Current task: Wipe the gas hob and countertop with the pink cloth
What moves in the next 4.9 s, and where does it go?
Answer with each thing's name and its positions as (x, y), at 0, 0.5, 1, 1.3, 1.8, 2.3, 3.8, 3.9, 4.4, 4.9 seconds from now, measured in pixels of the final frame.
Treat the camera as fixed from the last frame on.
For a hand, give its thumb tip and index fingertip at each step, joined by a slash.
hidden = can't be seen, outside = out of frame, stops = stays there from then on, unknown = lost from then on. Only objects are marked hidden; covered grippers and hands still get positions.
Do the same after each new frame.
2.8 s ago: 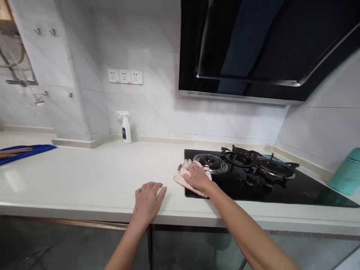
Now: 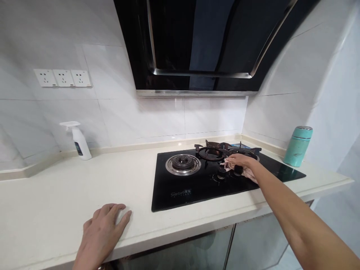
pink cloth: (240, 166) (221, 164) (212, 167) (190, 183) (220, 194) (260, 181) (179, 218) (193, 224) (122, 247) (101, 255)
left hand: (127, 212)/(126, 209) (127, 213)/(126, 210) (126, 213)/(126, 210) (127, 213)/(126, 209) (126, 212)/(125, 210) (126, 211)/(125, 209) (207, 240)/(197, 211) (214, 242)/(206, 215) outside/(120, 229) (120, 257)/(116, 227)
right hand: (223, 160)/(228, 164) (199, 172)/(202, 171) (200, 169)/(204, 166) (181, 188)/(187, 182) (221, 202)/(218, 195) (262, 186)/(261, 176) (203, 194)/(199, 189) (204, 194)/(199, 190) (203, 199)/(201, 191) (201, 202)/(200, 191)

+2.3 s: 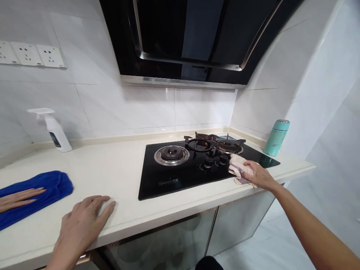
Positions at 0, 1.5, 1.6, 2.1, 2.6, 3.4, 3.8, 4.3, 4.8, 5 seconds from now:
pink cloth: (241, 170) (165, 205) (179, 210) (106, 236) (83, 246) (117, 197) (117, 214) (168, 185) (146, 173) (143, 162)
left hand: (110, 202)/(109, 201) (191, 222)/(182, 198) (197, 224)/(191, 201) (112, 257)/(105, 220) (104, 245)/(100, 218) (138, 185)/(131, 180) (132, 213)/(133, 197) (175, 190)/(173, 175) (153, 168)/(150, 162) (149, 158)/(145, 153)
right hand: (243, 173)/(242, 165) (189, 182)/(186, 179) (190, 182)/(186, 179) (190, 188)/(188, 180) (187, 190)/(187, 180) (186, 189)/(185, 179) (185, 188)/(184, 180) (187, 184)/(185, 182) (185, 190)/(185, 182) (185, 191)/(185, 183)

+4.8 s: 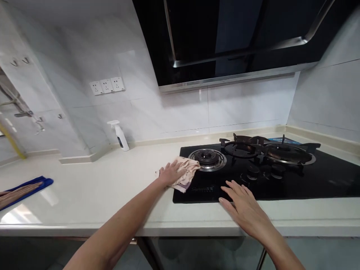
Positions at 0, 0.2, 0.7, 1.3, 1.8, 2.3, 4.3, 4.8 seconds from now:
pink cloth: (181, 173) (179, 162) (178, 159) (168, 210) (175, 168) (142, 168) (83, 221) (163, 230)
left hand: (187, 169)/(184, 162) (183, 158)/(180, 153) (183, 156)/(180, 152) (169, 210)/(173, 194) (178, 166)/(178, 159) (147, 164)/(146, 159) (83, 221)/(85, 215) (171, 238)/(162, 221)
right hand: (221, 199)/(222, 189) (222, 200)/(222, 191) (222, 201)/(222, 192) (223, 203)/(223, 192) (229, 209)/(227, 195) (231, 208)/(229, 194) (229, 204)/(224, 191) unknown

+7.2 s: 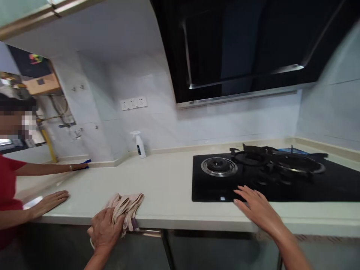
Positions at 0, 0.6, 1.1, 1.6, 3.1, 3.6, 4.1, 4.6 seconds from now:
pink cloth: (119, 214) (168, 216) (195, 221) (193, 224) (223, 222) (321, 224) (265, 221) (302, 225)
left hand: (118, 213)/(117, 210) (169, 218)/(168, 209) (211, 232)/(200, 208) (167, 208)/(168, 202) unknown
right hand: (236, 201)/(234, 192) (235, 201)/(233, 192) (201, 208)/(198, 200) (184, 233)/(181, 207) (215, 231)/(209, 205) (318, 231)/(298, 197) (254, 229)/(243, 201) (296, 232)/(279, 202)

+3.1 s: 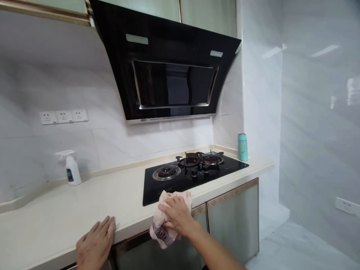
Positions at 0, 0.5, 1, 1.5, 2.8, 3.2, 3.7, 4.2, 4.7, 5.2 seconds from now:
pink cloth: (170, 217) (221, 193) (196, 203) (214, 197) (219, 196) (173, 216) (187, 184) (167, 191) (173, 200) (222, 181)
right hand: (164, 228)/(158, 207) (220, 197)/(211, 181) (190, 213)/(183, 195) (212, 203)/(203, 188) (217, 198)/(209, 188) (167, 220)/(162, 210) (182, 181)/(185, 170) (153, 193)/(159, 184) (168, 198)/(166, 192) (216, 177)/(220, 174)

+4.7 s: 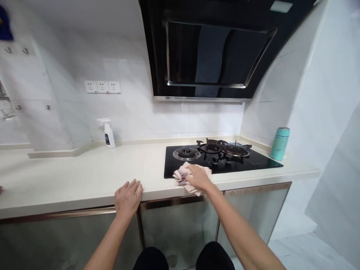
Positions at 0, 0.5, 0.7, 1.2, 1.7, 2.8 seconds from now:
pink cloth: (191, 178) (245, 173) (228, 174) (182, 181) (186, 186) (173, 190)
right hand: (186, 176)/(185, 170) (240, 167)/(244, 165) (222, 170)/(227, 167) (174, 180)/(175, 173) (183, 186)/(178, 180) (165, 200)/(164, 186)

